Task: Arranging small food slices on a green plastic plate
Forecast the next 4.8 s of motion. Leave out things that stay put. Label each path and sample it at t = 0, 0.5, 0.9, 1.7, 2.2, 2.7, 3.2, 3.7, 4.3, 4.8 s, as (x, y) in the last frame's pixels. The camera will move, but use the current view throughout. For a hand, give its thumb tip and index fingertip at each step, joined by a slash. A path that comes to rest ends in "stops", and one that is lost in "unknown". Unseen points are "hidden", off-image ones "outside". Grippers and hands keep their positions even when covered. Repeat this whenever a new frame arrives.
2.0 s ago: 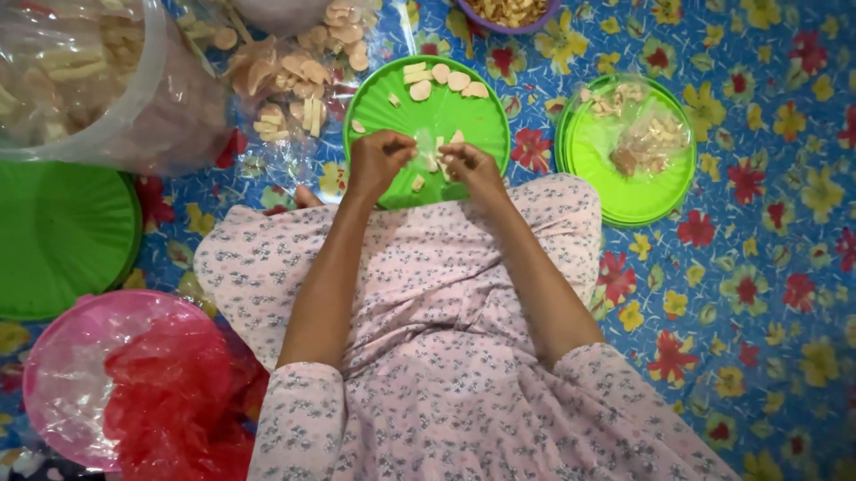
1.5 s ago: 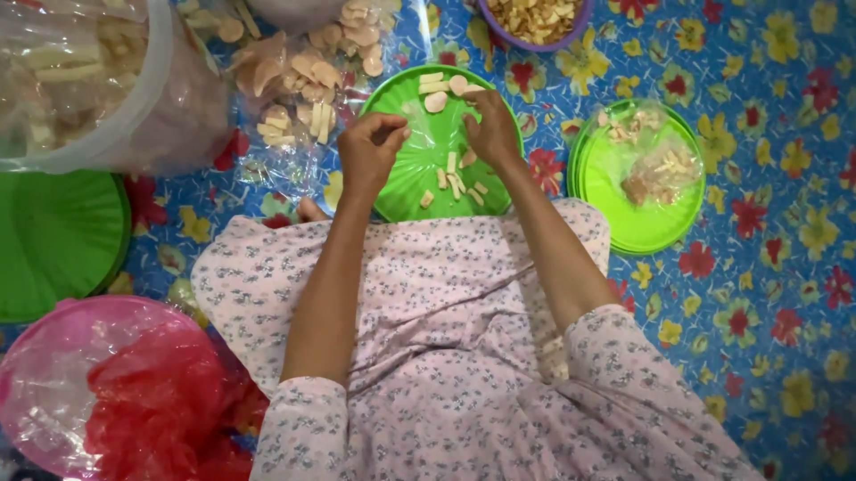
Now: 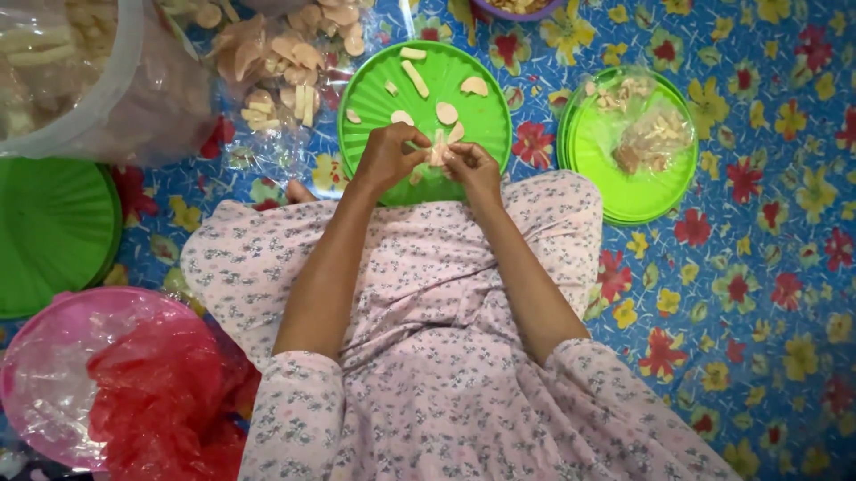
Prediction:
small clear plastic bag: (428, 155) (428, 163) (400, 121) (396, 106) (423, 140) (428, 145) (427, 145) (428, 136) (429, 134) (431, 143)
round pink food slice: (401, 119) (401, 119) (401, 119) (414, 104) (449, 132) (459, 161) (461, 160) (468, 130) hidden hidden
left hand: (428, 154)/(430, 142) (428, 162)/(433, 145) (393, 119)/(394, 104) (387, 107)/(386, 90) (411, 140)/(418, 124) (415, 149)/(421, 132) (413, 147)/(419, 132) (416, 140)/(422, 124) (418, 139)/(423, 123) (429, 150)/(436, 132)
right hand: (445, 155)/(451, 146) (442, 160)/(448, 154) (436, 134)/(438, 128) (416, 129)/(415, 123) (452, 143)/(451, 136) (459, 148)/(460, 141) (455, 151)/(455, 143) (452, 147)/(451, 138) (429, 149)/(434, 139) (442, 148)/(445, 144)

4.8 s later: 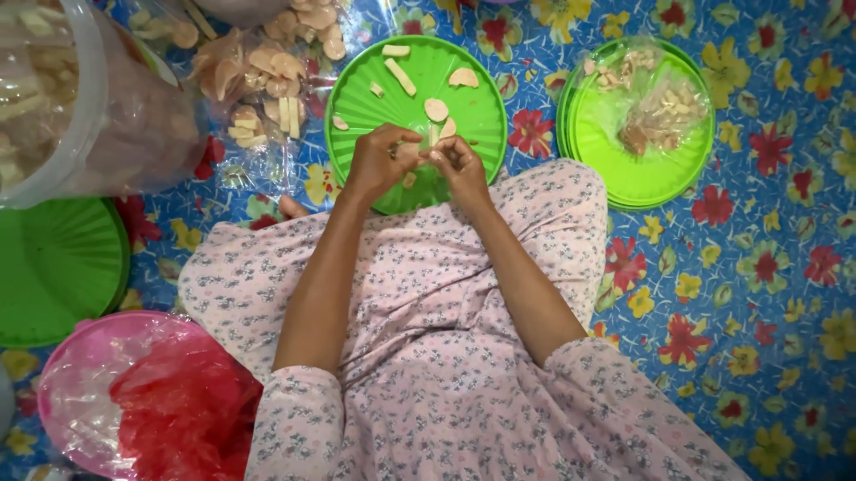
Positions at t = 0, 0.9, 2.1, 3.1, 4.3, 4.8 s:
small clear plastic bag: (419, 150) (405, 147) (415, 144) (412, 156) (411, 155) (399, 136)
left hand: (417, 156)/(422, 138) (397, 154)/(398, 136) (408, 153)/(415, 136) (417, 166)/(423, 139) (410, 158)/(417, 130) (398, 138)/(396, 109)
right hand: (430, 154)/(432, 149) (416, 169)/(415, 160) (429, 145)/(434, 135) (426, 156)/(434, 143) (433, 143)/(440, 130) (433, 119)/(441, 100)

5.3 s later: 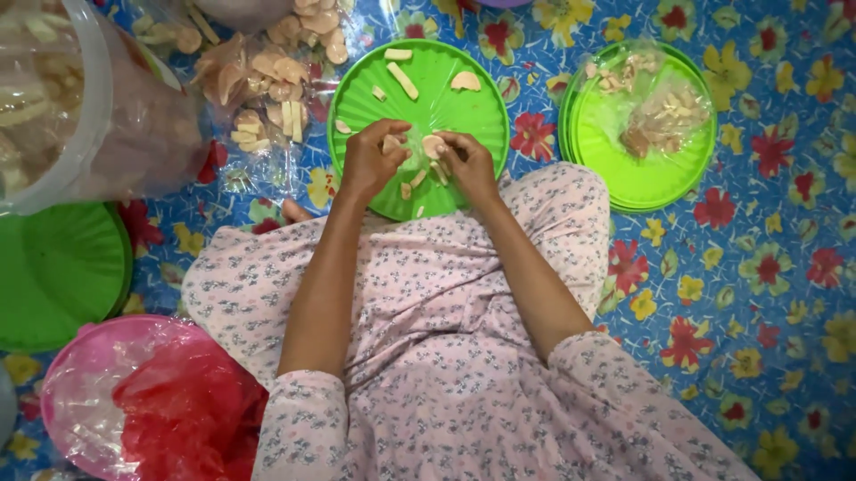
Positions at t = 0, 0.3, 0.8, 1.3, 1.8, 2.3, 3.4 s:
small clear plastic bag: (409, 152) (414, 160) (416, 169) (423, 170) (413, 168) (409, 179) outside
round pink food slice: (433, 146) (429, 162) (425, 169) hidden hidden hidden hidden
left hand: (408, 152)/(409, 123) (413, 164)/(419, 138) (423, 179)/(428, 152) (424, 169)/(428, 134) (412, 159)/(415, 130) (423, 167)/(421, 160) outside
right hand: (436, 148)/(434, 134) (431, 164)/(431, 146) (425, 174)/(431, 156) (429, 166)/(435, 157) (417, 171)/(431, 150) (420, 175)/(421, 168) (606, 237)/(628, 218)

